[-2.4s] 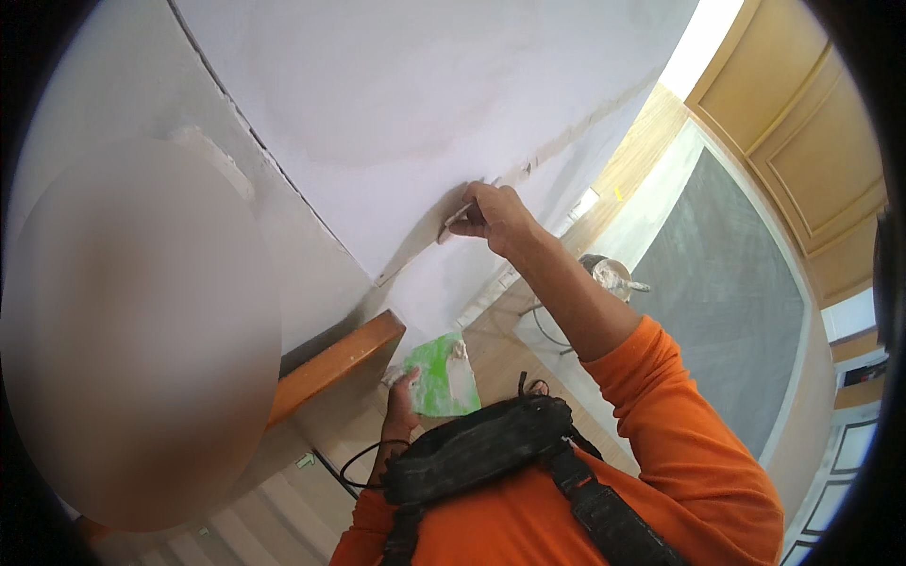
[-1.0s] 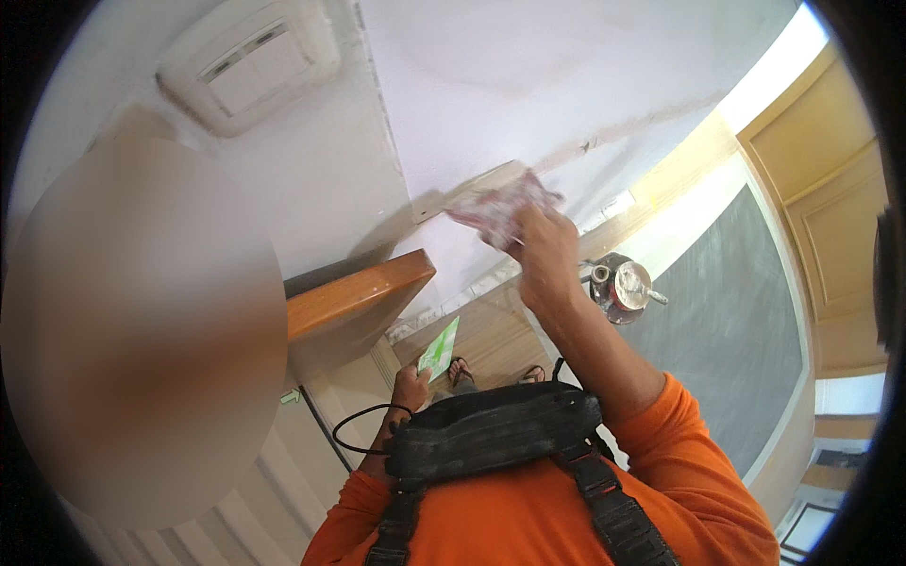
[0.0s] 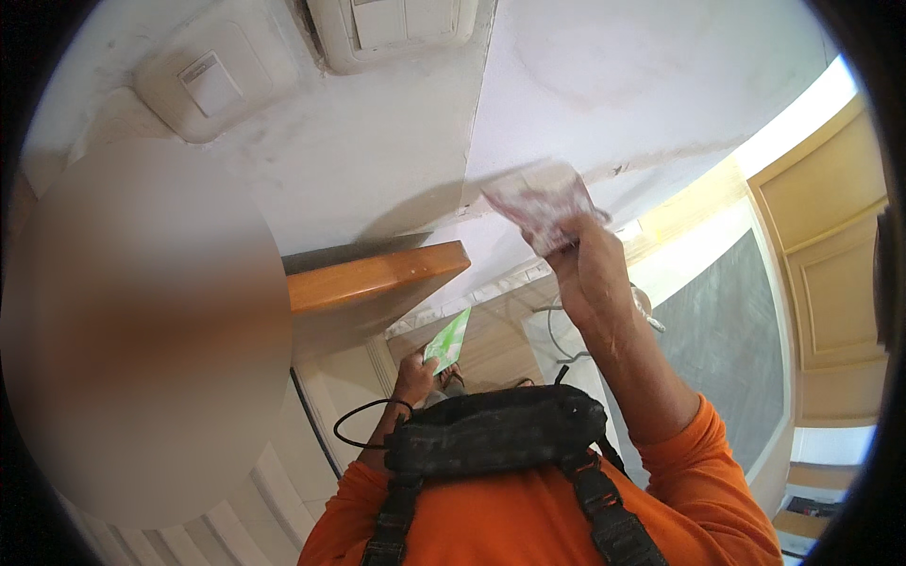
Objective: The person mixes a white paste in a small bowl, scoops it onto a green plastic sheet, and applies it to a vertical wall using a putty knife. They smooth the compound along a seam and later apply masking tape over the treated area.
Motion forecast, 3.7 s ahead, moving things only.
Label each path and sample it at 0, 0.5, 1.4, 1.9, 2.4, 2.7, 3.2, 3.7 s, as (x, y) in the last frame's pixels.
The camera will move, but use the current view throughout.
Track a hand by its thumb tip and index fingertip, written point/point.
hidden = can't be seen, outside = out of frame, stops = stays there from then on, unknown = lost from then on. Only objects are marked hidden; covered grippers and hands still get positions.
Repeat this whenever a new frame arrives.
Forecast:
red paste-covered plastic scraper: (545, 204) (556, 222) (521, 226) (552, 187) (596, 294) (583, 305) (615, 291) (526, 245)
green plastic scraper: (449, 341) (444, 342) (447, 343) (445, 347) (536, 298) (546, 289) (545, 258) (489, 335)
left hand: (437, 358)/(436, 347) (432, 358)/(430, 350) (434, 361)/(431, 355) (434, 360)/(434, 351) (513, 304)/(522, 293) (539, 296)/(547, 285) (530, 282)/(536, 265) (460, 352)/(474, 335)
right hand: (554, 220)/(543, 211) (570, 220)/(561, 214) (533, 223)/(523, 219) (576, 200)/(556, 189) (606, 306)/(604, 284) (599, 329)/(596, 301) (624, 296)/(616, 291) (556, 246)/(545, 246)

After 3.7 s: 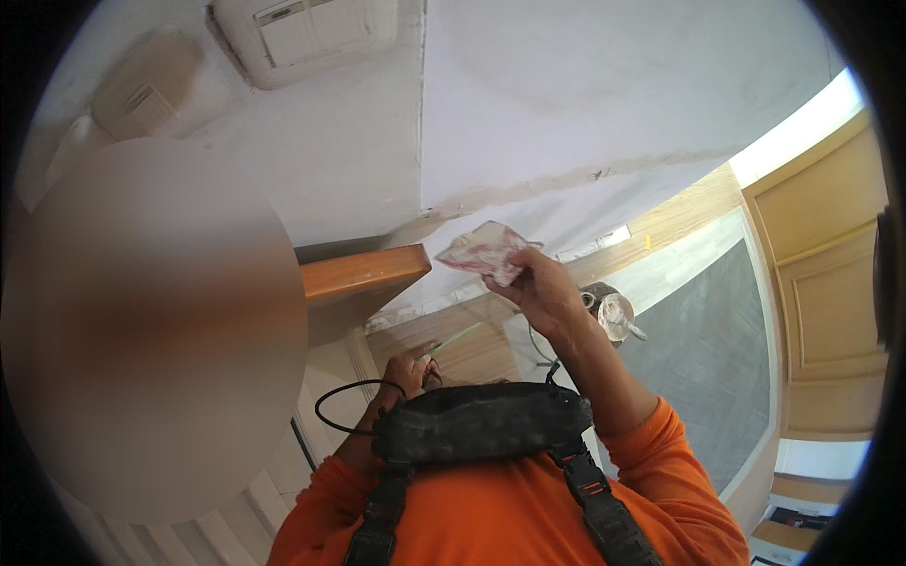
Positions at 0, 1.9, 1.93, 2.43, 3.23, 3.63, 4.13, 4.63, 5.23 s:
red paste-covered plastic scraper: (486, 252) (538, 238) (543, 230) (592, 152) (596, 220) (711, 207) (724, 173) (720, 166) (726, 165)
green plastic scraper: (453, 340) (428, 347) (432, 342) (418, 339) (434, 329) hidden hidden hidden hidden
left hand: (423, 356)/(438, 339) (406, 360)/(404, 346) (408, 358)/(407, 343) (400, 351)/(402, 336) (440, 311)/(446, 294) (549, 226)/(548, 211) (578, 186)/(573, 172) (583, 186)/(576, 174) (576, 194)/(568, 182)
right hand: (517, 253)/(507, 253) (540, 227)/(532, 217) (551, 222)/(543, 213) (583, 151)/(575, 157) (599, 238)/(590, 236) (708, 217)/(705, 214) (723, 183)/(725, 178) (709, 173)/(713, 167) (724, 172)/(725, 166)

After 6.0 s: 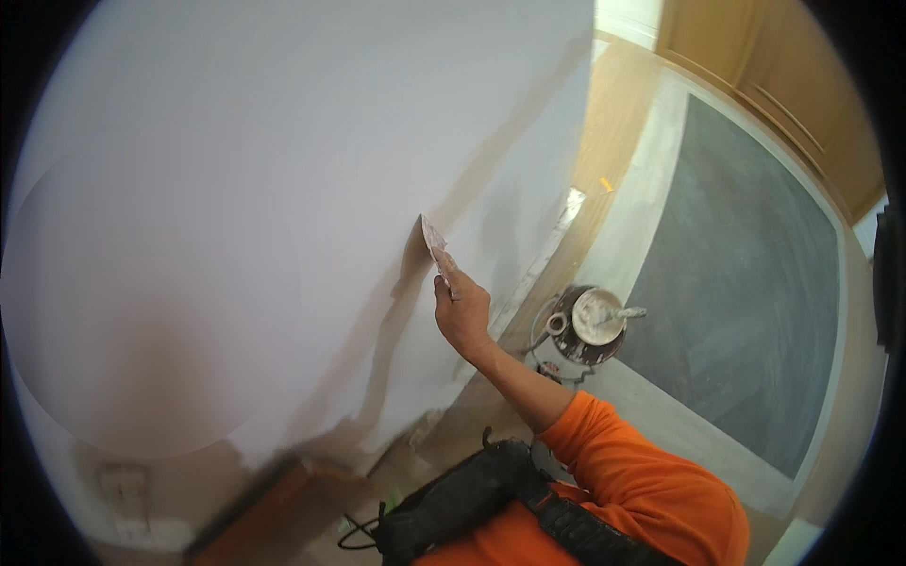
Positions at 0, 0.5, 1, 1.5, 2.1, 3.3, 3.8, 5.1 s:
red paste-covered plastic scraper: (436, 245) (325, 411) (327, 419) (428, 328) (685, 409) (595, 378) (647, 368) (633, 377)
green plastic scraper: (392, 502) (400, 530) (405, 522) (401, 496) (526, 384) (557, 443) (563, 403) (573, 317)
left hand: (394, 485)/(388, 479) (399, 547)/(396, 542) (398, 545)/(395, 544) (383, 522)/(380, 513) (522, 396)/(519, 393) (567, 426)/(567, 414) (565, 389)/(561, 389) (547, 345)/(541, 324)
right hand: (442, 279)/(439, 248) (350, 438)/(336, 413) (353, 414)/(351, 410) (453, 336)/(444, 327) (692, 419)/(690, 410) (606, 383)/(600, 382) (658, 371)/(652, 367) (644, 380)/(639, 374)

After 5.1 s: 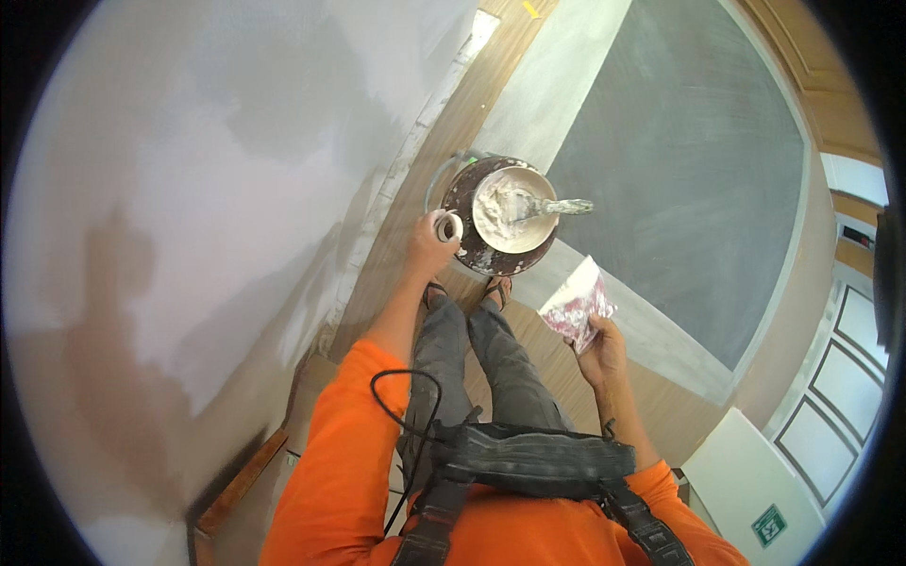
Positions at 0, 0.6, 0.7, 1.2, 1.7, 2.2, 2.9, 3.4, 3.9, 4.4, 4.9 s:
red paste-covered plastic scraper: (576, 304) (687, 119) (706, 48) hidden hidden hidden hidden hidden hidden hidden hidden
roll of white tape: (447, 228) (365, 13) outside hidden hidden hidden hidden hidden hidden hidden hidden
left hand: (452, 239)/(441, 207) (442, 62)/outside outside unknown
right hand: (592, 315)/(585, 298) (744, 153)/(702, 130) (757, 84)/(717, 56) unknown

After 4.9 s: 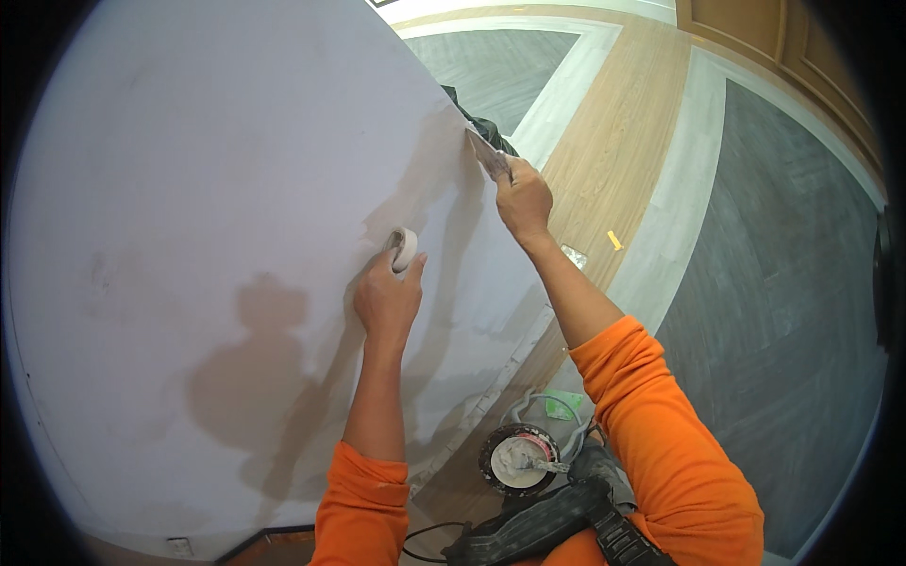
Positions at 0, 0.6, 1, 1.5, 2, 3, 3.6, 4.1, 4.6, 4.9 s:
red paste-covered plastic scraper: (487, 154) (465, 138) (441, 168) (484, 143) (510, 134) (456, 158) (478, 154) (473, 155) (461, 176) (460, 180)
roll of white tape: (402, 249) (401, 248) (400, 253) (396, 256) (396, 264) (391, 292) (377, 337) (385, 376) (354, 377) (393, 411)
left hand: (421, 257)/(396, 256) (420, 260)/(395, 256) (414, 267)/(393, 259) (406, 273)/(386, 260) (414, 279)/(391, 269) (398, 313)/(385, 296) (391, 357)/(372, 344) (403, 386)/(384, 379) (369, 395)/(362, 388) (406, 429)/(389, 412)
right hand: (503, 170)/(499, 155) (485, 162)/(479, 142) (454, 200)/(450, 176) (503, 137)/(496, 131) (524, 144)/(522, 137) (470, 186)/(463, 164) (488, 165)/(489, 153) (477, 167)/(483, 158) (463, 189)/(469, 177) (460, 197)/(467, 187)

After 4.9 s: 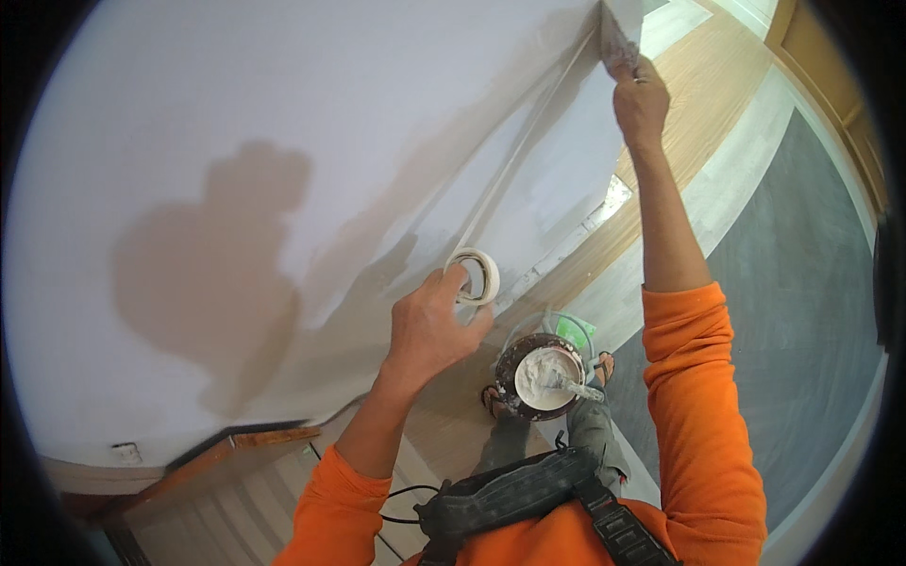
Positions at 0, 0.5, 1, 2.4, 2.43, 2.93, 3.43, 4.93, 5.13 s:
red paste-covered plastic scraper: (617, 42) (621, 50) (613, 47) (599, 43) (602, 40) (625, 38) (425, 181) (515, 130) (398, 196)
roll of white tape: (471, 277) (468, 291) (398, 274) (358, 259) (369, 251) (359, 258) (350, 262) (314, 312) (315, 311)
left hand: (485, 305)/(465, 278) (487, 314)/(472, 292) (418, 285)/(395, 274) (367, 274)/(354, 272) (369, 273)/(356, 271) (363, 278)/(351, 272) (357, 280)/(346, 275) (320, 328)/(312, 313) (315, 330)/(309, 315)
right hand: (616, 57)/(617, 54) (624, 50)/(629, 41) (616, 48)/(619, 42) (587, 76)/(599, 55) (572, 80)/(586, 57) (625, 57)/(626, 46) (451, 210)/(451, 173) (502, 162)/(512, 145) (407, 232)/(410, 209)

